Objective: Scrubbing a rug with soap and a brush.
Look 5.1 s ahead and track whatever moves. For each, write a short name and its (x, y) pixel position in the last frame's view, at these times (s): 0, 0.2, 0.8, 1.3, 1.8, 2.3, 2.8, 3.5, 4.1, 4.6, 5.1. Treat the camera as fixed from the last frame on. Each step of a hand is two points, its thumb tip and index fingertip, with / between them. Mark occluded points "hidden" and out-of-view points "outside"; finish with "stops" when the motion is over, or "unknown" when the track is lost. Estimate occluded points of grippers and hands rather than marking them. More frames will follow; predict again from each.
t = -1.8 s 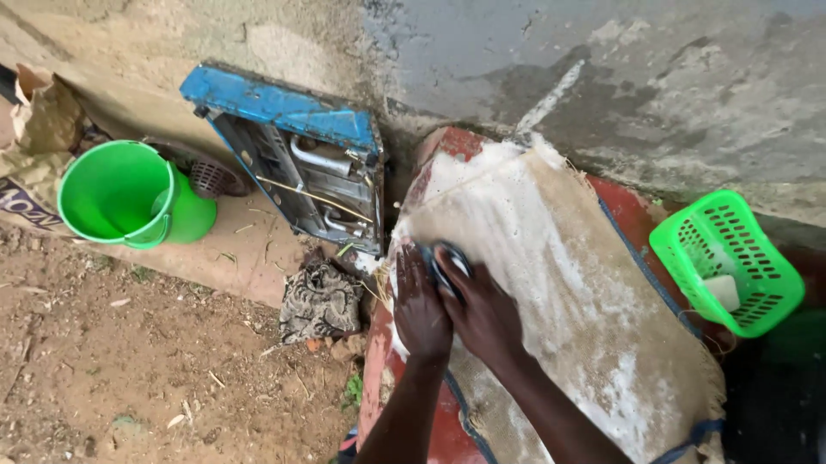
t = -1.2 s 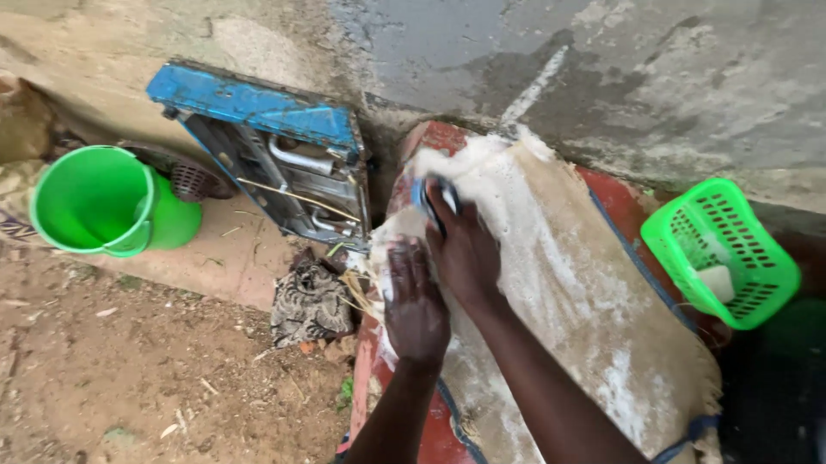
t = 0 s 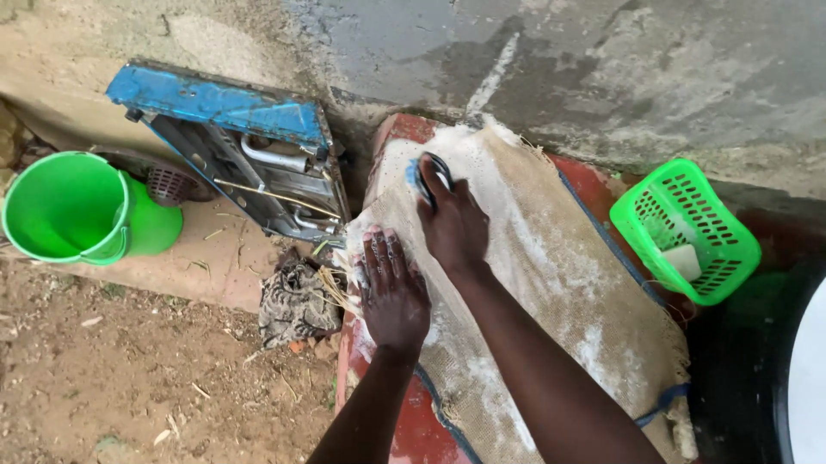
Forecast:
beige woven rug with blue trim: (529, 299) (510, 281) (528, 295) (518, 291) (510, 289) (523, 290) (517, 321) (506, 306) (510, 303) (506, 304) (508, 311)
black and white scrub brush with blue bristles: (435, 184) (440, 214) (430, 166) (450, 193) (492, 247) (484, 216) (482, 272) (492, 265) (525, 286) (523, 199) (553, 258)
left hand: (412, 266)/(388, 235) (410, 247)/(394, 213) (439, 262)/(421, 227) (438, 257)/(419, 219) (437, 253)/(419, 216) (446, 247)/(427, 210) (450, 273)/(431, 234) (454, 260)/(437, 224) (463, 256)/(443, 218) (490, 254)/(480, 215) (497, 254)/(481, 214)
right hand: (423, 206)/(429, 165) (431, 237)/(437, 195) (417, 195)/(418, 151) (438, 217)/(443, 174) (475, 264)/(483, 219) (467, 235)/(476, 193) (468, 290)/(477, 248) (477, 272)/(485, 229) (504, 296)/(519, 251) (503, 223)/(525, 185) (532, 266)/(557, 226)

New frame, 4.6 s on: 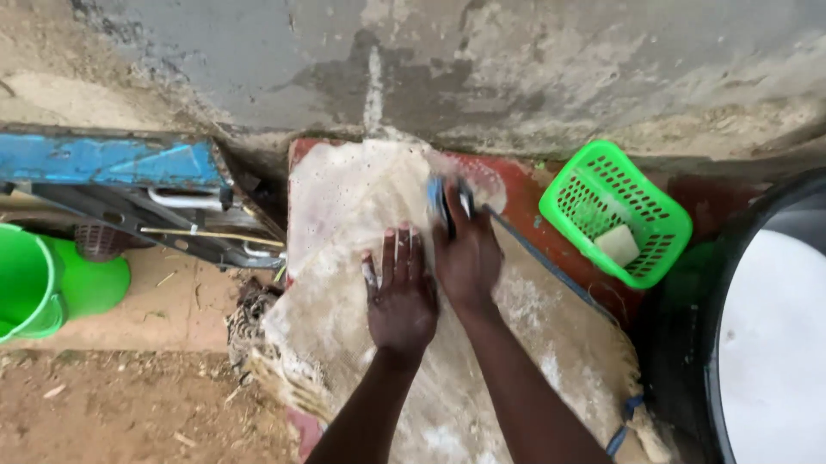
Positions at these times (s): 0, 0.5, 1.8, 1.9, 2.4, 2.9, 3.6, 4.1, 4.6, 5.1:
beige woven rug with blue trim: (452, 322) (455, 329) (459, 324) (460, 324) (461, 325) (468, 317) (465, 321) (471, 323) (472, 318) (462, 318)
black and white scrub brush with blue bristles: (454, 209) (494, 264) (463, 256) (450, 213) (433, 362) (407, 210) (356, 239) (379, 323) (379, 354) (351, 309)
left hand: (428, 272)/(413, 233) (436, 271)/(413, 232) (436, 269)/(424, 229) (433, 272)/(422, 230) (377, 288)/(360, 249) (382, 275)/(371, 237) (342, 308)/(319, 275) (339, 311)/(320, 276) (328, 310)/(304, 278) (326, 292)/(305, 271)
right hand: (439, 236)/(454, 195) (476, 276)/(493, 232) (444, 271)/(458, 229) (434, 232)/(449, 191) (421, 376)/(428, 330) (392, 234)/(399, 186) (347, 259)/(350, 220) (369, 340)/(366, 297) (366, 368)/(363, 323) (344, 327)/(342, 285)

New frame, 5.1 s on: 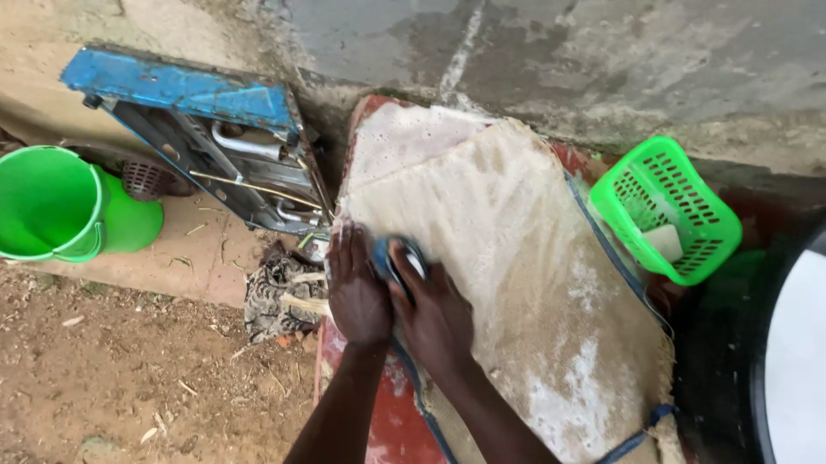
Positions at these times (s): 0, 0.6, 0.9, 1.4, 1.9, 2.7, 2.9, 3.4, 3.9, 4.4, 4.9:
beige woven rug with blue trim: (510, 294) (526, 297) (525, 296) (520, 291) (528, 294) (519, 292) (519, 287) (517, 291) (490, 289) (485, 293) (475, 281)
black and white scrub brush with blue bristles: (405, 268) (432, 156) (476, 267) (463, 211) (472, 173) (552, 339) (550, 340) (549, 338) (530, 312) (531, 312) (515, 286)
left hand: (378, 250)/(359, 226) (435, 268)/(420, 231) (436, 262)/(419, 223) (441, 255)/(427, 218) (441, 257)/(430, 214) (475, 221)/(441, 181) (487, 173)/(450, 133) (441, 151)/(420, 146) (351, 161)/(319, 151) (332, 201)/(309, 209) (308, 153)/(275, 143)
right hand: (395, 285)/(400, 243) (421, 187)/(430, 146) (456, 278)/(466, 234) (448, 226)/(460, 184) (458, 191)/(473, 148) (534, 345)/(559, 309) (534, 344)/(560, 309) (532, 344)/(555, 308) (507, 320)/(521, 278) (512, 318)/(530, 278) (494, 293)/(514, 254)

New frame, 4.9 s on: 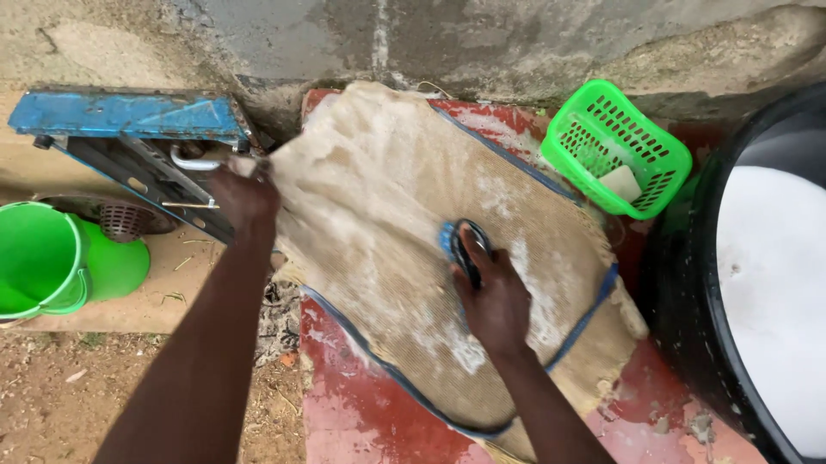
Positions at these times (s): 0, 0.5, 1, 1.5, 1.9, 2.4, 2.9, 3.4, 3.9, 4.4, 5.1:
beige woven rug with blue trim: (445, 264) (424, 252) (434, 243) (436, 242) (439, 250) (434, 250) (436, 248) (439, 248) (427, 236) (445, 226) (436, 237)
black and white scrub brush with blue bristles: (472, 258) (452, 251) (458, 133) (491, 146) (494, 261) (481, 266) (466, 144) (438, 327) (443, 346) (447, 211) (430, 202)
left hand: (261, 165)/(226, 161) (411, 202)/(387, 170) (434, 219)/(414, 180) (447, 223)/(424, 181) (445, 225)/(423, 181) (443, 224)/(423, 183) (419, 223)/(412, 185) (384, 225)/(374, 185) (392, 227)/(376, 192) (414, 236)/(395, 200) (408, 262)/(400, 220)
right hand: (454, 268)/(465, 227) (440, 268)/(448, 219) (447, 161)/(459, 119) (478, 170)/(492, 129) (478, 259)/(491, 216) (474, 265)/(487, 223) (449, 156)/(465, 114) (421, 332)/(423, 288) (431, 356)/(433, 311) (430, 223)/(440, 179) (416, 228)/(428, 183)

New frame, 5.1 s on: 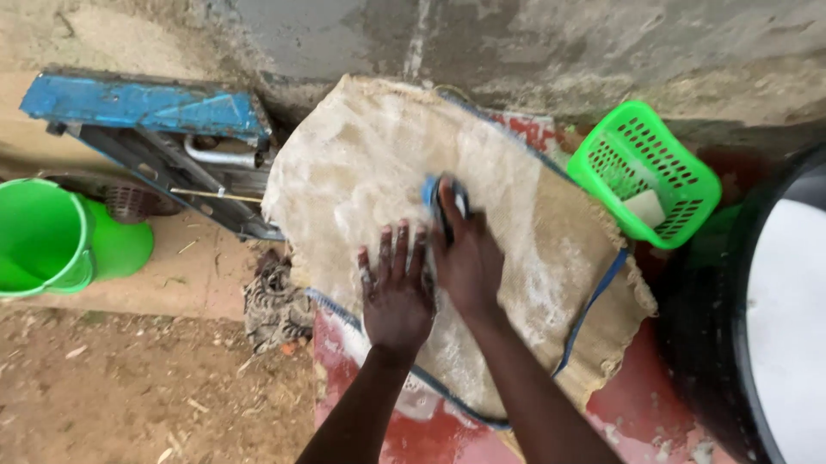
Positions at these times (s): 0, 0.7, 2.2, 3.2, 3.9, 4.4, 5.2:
beige woven rug with blue trim: (454, 247) (459, 246) (448, 263) (444, 258) (450, 257) (456, 253) (456, 263)
black and white scrub brush with blue bristles: (450, 211) (447, 302) (510, 362) (446, 193) stops
cream bar of soap: (644, 209) (644, 209) (644, 209) (665, 190) (644, 179) outside outside
left hand: (425, 273)/(418, 229) (421, 260)/(401, 224) (423, 257)/(401, 227) (448, 244)/(402, 203) (449, 248)/(407, 200) (446, 239)/(405, 198) (472, 259)/(427, 228)
right hand: (435, 238)/(450, 193) (433, 305)/(445, 265) (499, 346)/(524, 305) (637, 190)/(660, 169) (618, 189)/(637, 170) outside outside/(789, 219)

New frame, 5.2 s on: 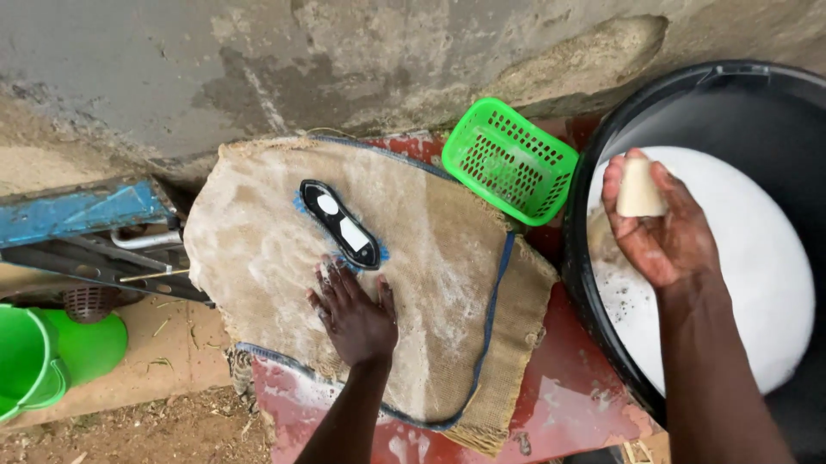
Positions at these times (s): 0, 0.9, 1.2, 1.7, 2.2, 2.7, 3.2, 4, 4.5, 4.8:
beige woven rug with blue trim: (368, 284) (364, 281) (364, 276) (363, 276) (367, 276) (365, 271) stops
cream bar of soap: (640, 188) (412, 281) (450, 278) (433, 289) (439, 266) (444, 244) (462, 314) (465, 295) (486, 319) hidden
right hand: (649, 176)/(623, 171) (398, 289)/(407, 257) (433, 284)/(446, 248) (423, 287)/(432, 250) (405, 225)/(410, 194) (433, 242)/(451, 208) (448, 305)/(467, 271) (448, 284)/(471, 257) (472, 312)/(496, 281) (443, 268)/(464, 241)

